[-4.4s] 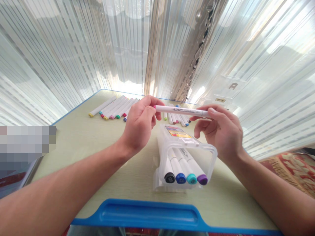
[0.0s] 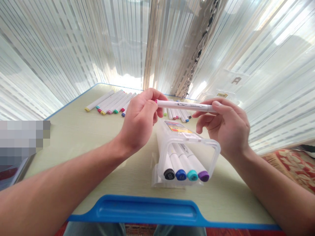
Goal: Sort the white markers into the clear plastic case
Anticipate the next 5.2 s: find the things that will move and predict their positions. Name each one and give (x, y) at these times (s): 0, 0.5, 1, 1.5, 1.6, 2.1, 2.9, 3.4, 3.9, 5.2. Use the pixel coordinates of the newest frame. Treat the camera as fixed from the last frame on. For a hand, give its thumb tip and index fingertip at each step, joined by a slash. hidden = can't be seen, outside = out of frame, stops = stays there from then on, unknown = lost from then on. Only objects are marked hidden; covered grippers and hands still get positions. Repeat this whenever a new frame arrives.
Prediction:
white marker with pink cap: (185, 106) (185, 107) (185, 110) (184, 110) (184, 110) (183, 110) (182, 111) (181, 112) (180, 112) (179, 115)
left hand: (159, 107)/(166, 105) (159, 106)/(168, 106) (163, 110)/(174, 112) (163, 109)/(173, 111) (163, 108)/(174, 111) (163, 108)/(173, 111) (164, 107)/(173, 111) (166, 108)/(175, 113) (165, 108)/(174, 113) (167, 109)/(178, 115)
right hand: (211, 103)/(204, 108) (210, 103)/(205, 109) (208, 103)/(201, 111) (208, 105)/(200, 111) (207, 105)/(200, 111) (206, 105)/(199, 112) (201, 104)/(197, 116) (199, 106)/(197, 118) (195, 108)/(195, 120) (194, 109)/(192, 120)

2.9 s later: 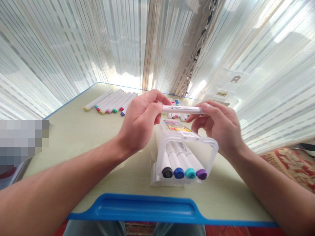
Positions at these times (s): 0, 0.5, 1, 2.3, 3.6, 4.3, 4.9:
white marker with pink cap: (180, 109) (180, 111) (178, 111) (177, 114) (179, 118) stops
left hand: (162, 106)/(171, 110) (164, 107)/(173, 112) (163, 107)/(172, 111) (166, 108)/(176, 114) (172, 116)/(182, 120) stops
right hand: (200, 103)/(196, 115) (198, 104)/(195, 117) (193, 107)/(194, 119) (192, 108)/(191, 118) (190, 107)/(190, 120) (192, 108)/(191, 121) (192, 110)/(193, 123)

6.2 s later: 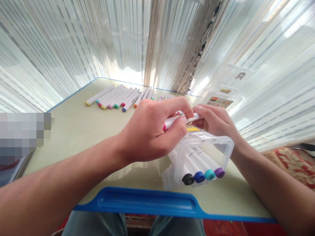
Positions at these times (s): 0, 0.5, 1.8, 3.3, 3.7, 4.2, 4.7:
right hand: (192, 107)/(192, 117) (192, 107)/(191, 118) (189, 111)/(186, 123) (187, 112)/(189, 127) stops

